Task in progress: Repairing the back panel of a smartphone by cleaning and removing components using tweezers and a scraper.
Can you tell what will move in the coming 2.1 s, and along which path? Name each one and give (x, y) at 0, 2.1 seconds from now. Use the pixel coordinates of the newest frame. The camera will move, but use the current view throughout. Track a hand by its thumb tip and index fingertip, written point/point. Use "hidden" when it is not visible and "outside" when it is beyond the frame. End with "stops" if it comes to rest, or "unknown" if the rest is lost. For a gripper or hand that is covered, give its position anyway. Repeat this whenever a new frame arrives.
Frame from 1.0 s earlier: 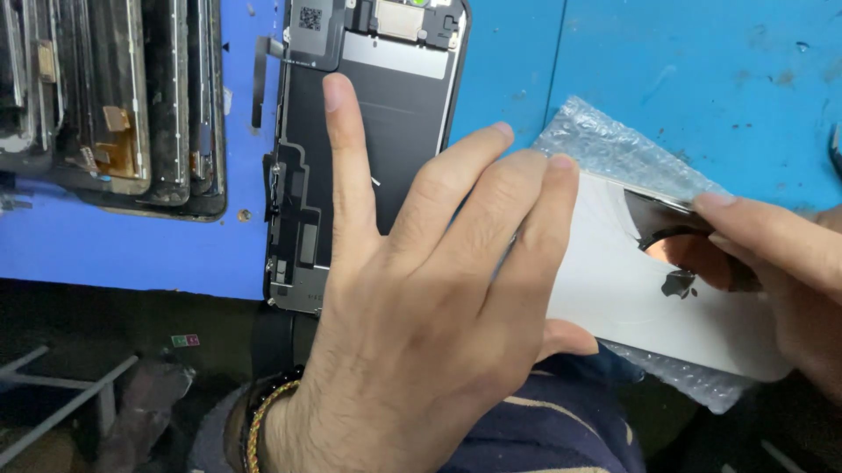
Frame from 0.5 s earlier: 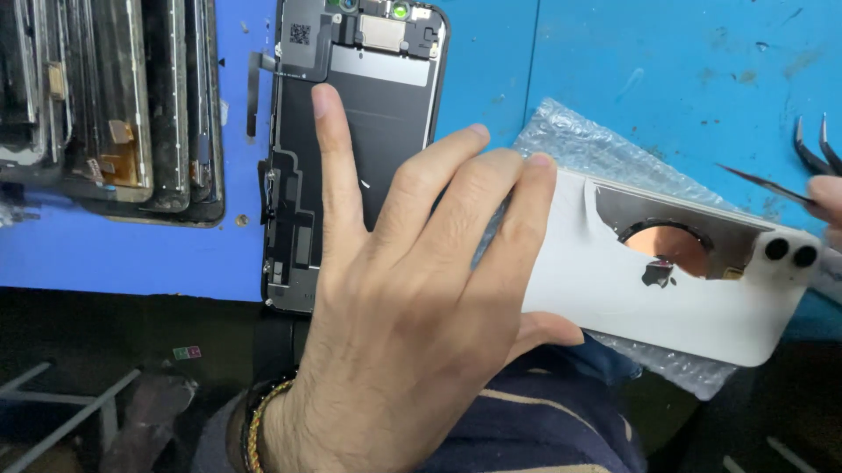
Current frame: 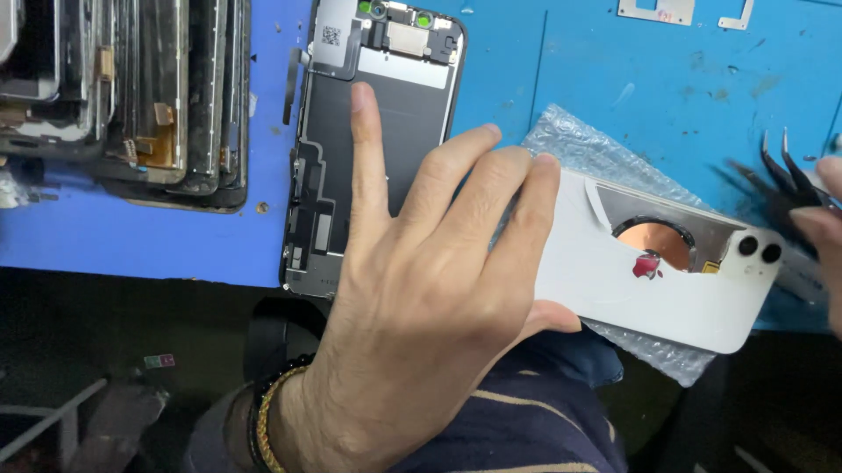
white iPhone with broken back glass: (645, 263) (544, 159)
steel scalpel scraper: (776, 197) (707, 141)
white back glass shard: (597, 206) outside
left hand: (564, 344)/(543, 159) (446, 248)/(470, 205)
right hand: (790, 236)/(797, 217) outside

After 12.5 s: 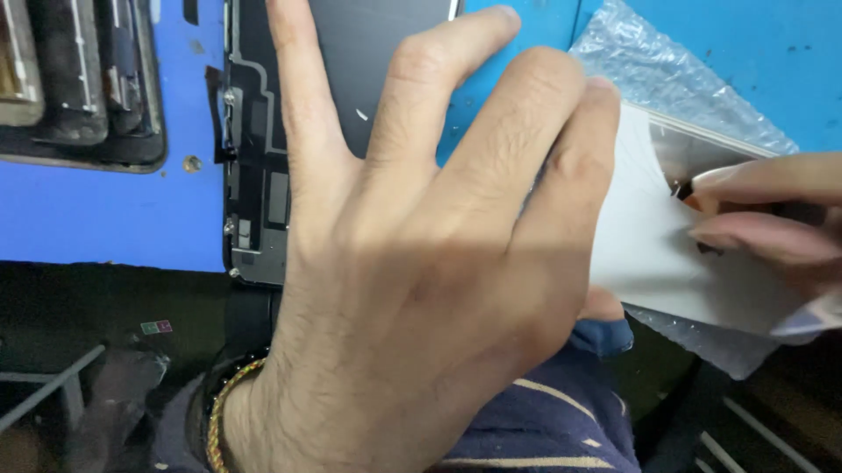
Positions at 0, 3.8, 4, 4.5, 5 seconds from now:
white iPhone with broken back glass: (697, 230) (780, 281) (774, 294) (764, 293) (764, 298)
left hand: (584, 286)/(567, 118) (643, 357)/(634, 140) (642, 358)/(630, 148) (628, 357)/(630, 149) (632, 360)/(635, 147)
right hand: (752, 222)/(736, 172) outside outside outside outside

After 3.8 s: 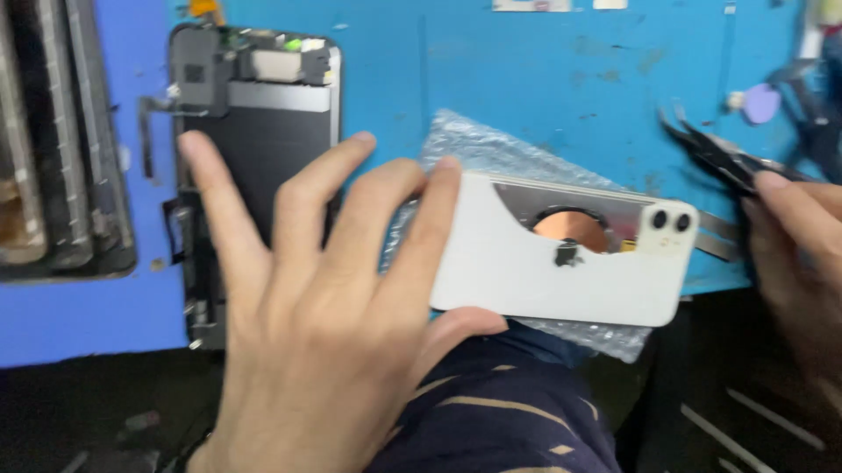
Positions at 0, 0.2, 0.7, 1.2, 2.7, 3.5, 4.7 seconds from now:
white iPhone with broken back glass: (559, 250) (570, 260) (572, 261) (572, 265) (543, 257) (474, 253) (458, 248)
black curved tweezers: (730, 160) (719, 168) (731, 168) (722, 172) (801, 122) (584, 190) (610, 186)
small white cotton wad: (734, 100) (734, 100) (734, 100) (734, 100) (699, 91) (524, 197) (551, 183)
left hand: (501, 332)/(436, 175) (501, 333)/(437, 180) (496, 336)/(440, 180) (498, 337)/(441, 178) (481, 333)/(420, 180) (445, 333)/(368, 168) (439, 330)/(350, 164)
right hand: (757, 229)/(769, 198) (784, 214)/(803, 195) (817, 205)/(829, 180) outside (781, 134)/(796, 120) (621, 198)/(614, 181) (651, 202)/(646, 179)

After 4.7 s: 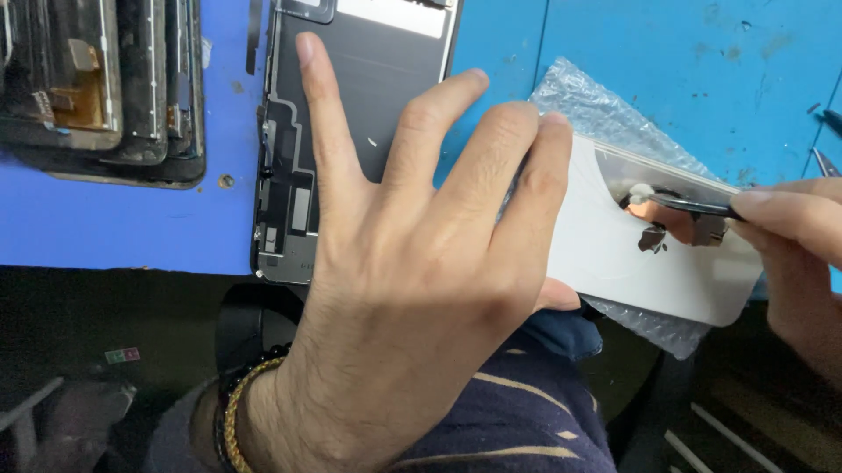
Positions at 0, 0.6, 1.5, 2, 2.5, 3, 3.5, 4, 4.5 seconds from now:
black curved tweezers: (704, 208) (751, 128) (678, 195) (676, 197) (685, 203) (680, 194) (683, 206) (702, 184) (676, 207)
small white cotton wad: (639, 193) (680, 107) (617, 183) (618, 187) (625, 193) (620, 184) (621, 192) (636, 172) (616, 195)
left hand: (569, 318)/(550, 117) (561, 319)/(545, 124) (564, 306)/(541, 116) stops
right hand: (750, 231)/(753, 207) (769, 182)/(768, 166) (725, 216)/(727, 198) (727, 221)/(727, 190) (718, 226)/(721, 210) (724, 220)/(726, 200) (721, 229)/(723, 212) (726, 215)/(728, 197) (713, 219)/(715, 205)

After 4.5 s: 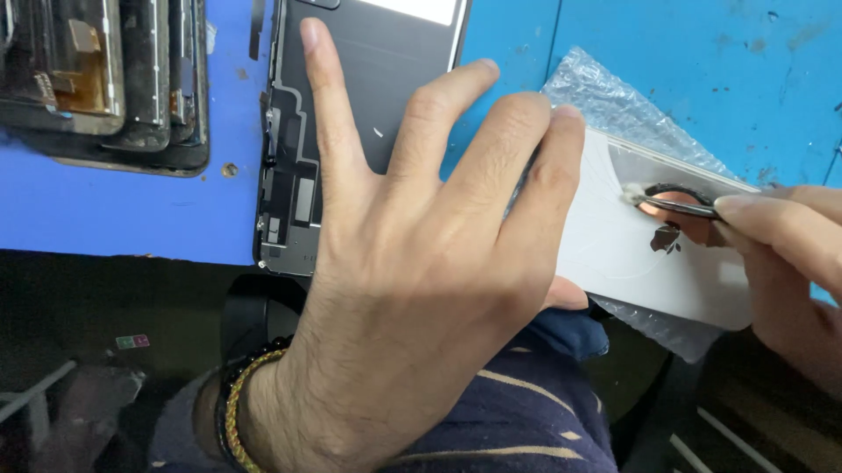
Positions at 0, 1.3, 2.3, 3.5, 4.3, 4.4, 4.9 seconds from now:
white iPhone with broken back glass: (657, 234) (705, 287) (715, 250) (697, 199) (676, 190) (679, 191) (665, 185)
black curved tweezers: (695, 209) hidden (717, 165) (736, 132) (676, 143) (679, 154) (666, 155)
small white cotton wad: (631, 194) hidden (641, 152) (663, 114) (613, 129) (616, 143) (606, 134)
left hand: (575, 308)/(560, 113) (606, 363)/(561, 147) (599, 329)/(592, 111) (587, 286)/(585, 62) (580, 286)/(571, 54) (576, 285)/(575, 56) (566, 278)/(557, 49)
right hand: (733, 223)/(736, 208) (760, 226)/outside (754, 191)/(785, 158) (791, 153)/(806, 141) (720, 175)/(722, 137) (709, 180)/(715, 137) (748, 208)/(717, 164)

